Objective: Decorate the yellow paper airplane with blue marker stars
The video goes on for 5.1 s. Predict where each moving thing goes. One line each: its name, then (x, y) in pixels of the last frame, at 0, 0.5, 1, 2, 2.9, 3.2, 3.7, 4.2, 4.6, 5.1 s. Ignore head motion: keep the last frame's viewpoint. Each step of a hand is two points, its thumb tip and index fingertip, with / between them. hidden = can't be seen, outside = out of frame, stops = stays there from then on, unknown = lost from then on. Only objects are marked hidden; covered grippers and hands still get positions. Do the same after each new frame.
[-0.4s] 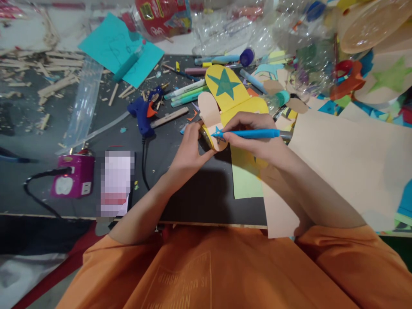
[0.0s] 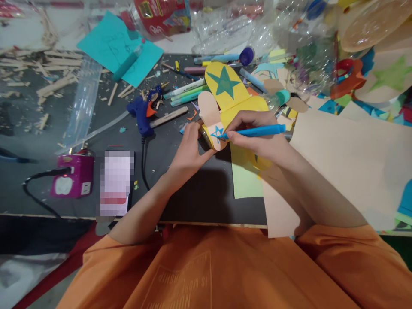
right hand: (218, 136)/(229, 141) (218, 137)/(227, 140) (218, 135)/(227, 139) (220, 135)/(228, 138) (224, 134)/(233, 138) (220, 137)/(229, 140) (221, 143)/(228, 148) (223, 137)/(235, 141) (221, 145)/(231, 149) (219, 139)/(230, 141)

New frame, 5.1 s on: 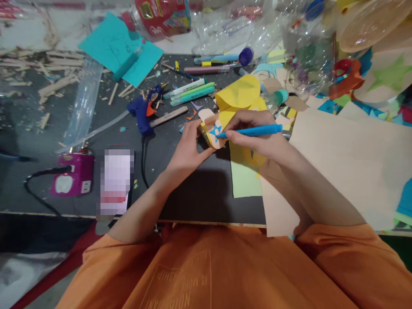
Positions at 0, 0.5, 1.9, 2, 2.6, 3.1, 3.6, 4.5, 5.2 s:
right hand: (218, 138)/(229, 140) (219, 138)/(229, 142) (220, 136)/(226, 139) (219, 137)/(226, 140) (223, 140)/(227, 144) (221, 130)/(228, 134) stops

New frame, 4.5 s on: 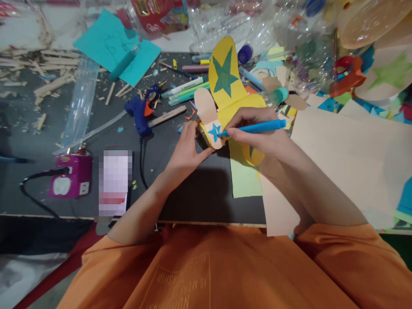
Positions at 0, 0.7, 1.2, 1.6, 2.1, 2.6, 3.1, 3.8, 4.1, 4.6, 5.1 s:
right hand: (219, 132)/(230, 136) (222, 130)/(231, 136) (222, 133)/(231, 138) (221, 136)/(231, 139) (220, 135)/(232, 139) (221, 135)/(233, 138) (223, 130)/(234, 133) (222, 132)/(235, 136) (226, 132)/(236, 136) (227, 136)/(236, 140) (220, 140)/(229, 144)

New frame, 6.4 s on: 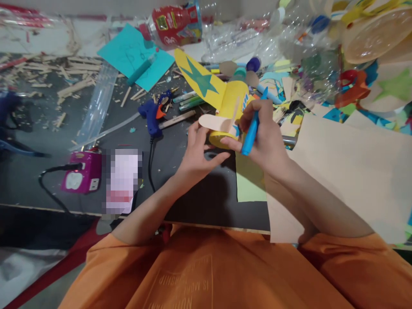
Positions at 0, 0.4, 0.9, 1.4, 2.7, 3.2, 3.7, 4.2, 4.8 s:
yellow paper airplane: (232, 105) (247, 108) (238, 126) (231, 138) (221, 129) (222, 127) stops
blue marker: (253, 127) (292, 139) (292, 126) (292, 116) (304, 142) (299, 132) (283, 139) (282, 138) (294, 135)
left hand: (226, 152)/(215, 126) (230, 163)/(236, 154) (215, 150)/(222, 147) (184, 160)/(212, 144) (217, 146)/(221, 130) (216, 145)/(220, 130) (217, 146)/(222, 129) (217, 145)/(221, 129) (215, 143)/(221, 129)
right hand: (219, 141)/(234, 117) (272, 130)/(278, 130) unknown

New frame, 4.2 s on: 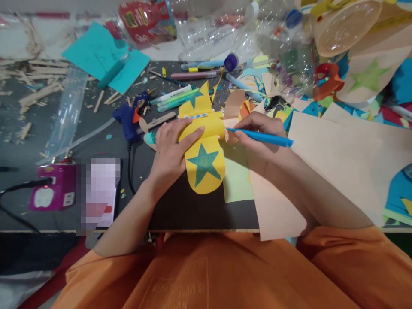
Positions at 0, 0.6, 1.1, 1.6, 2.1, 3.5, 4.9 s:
blue marker: (261, 136) (272, 133) (276, 145) (250, 150) (249, 148) (264, 147) (252, 154)
right hand: (231, 133)/(236, 137) (235, 127)/(248, 135) (256, 134)/(255, 131) (236, 147)/(233, 141) (237, 144)/(234, 140) (249, 143)/(250, 137) (238, 149)/(233, 148)

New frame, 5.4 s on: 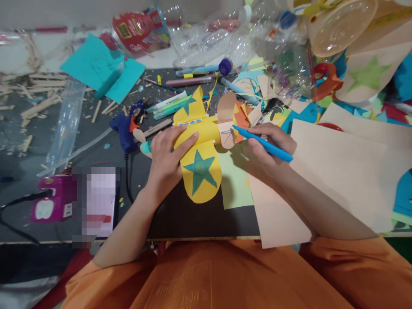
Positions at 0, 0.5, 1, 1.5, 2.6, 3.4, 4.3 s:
blue marker: (264, 144) (257, 143) (254, 154) (255, 149) (258, 149) (257, 152) (258, 153)
right hand: (248, 141)/(244, 135) (242, 141)/(238, 136) (238, 148)/(234, 147) (241, 145)/(237, 142) (244, 144)/(240, 140) (244, 148)/(240, 146) (243, 147)/(239, 147)

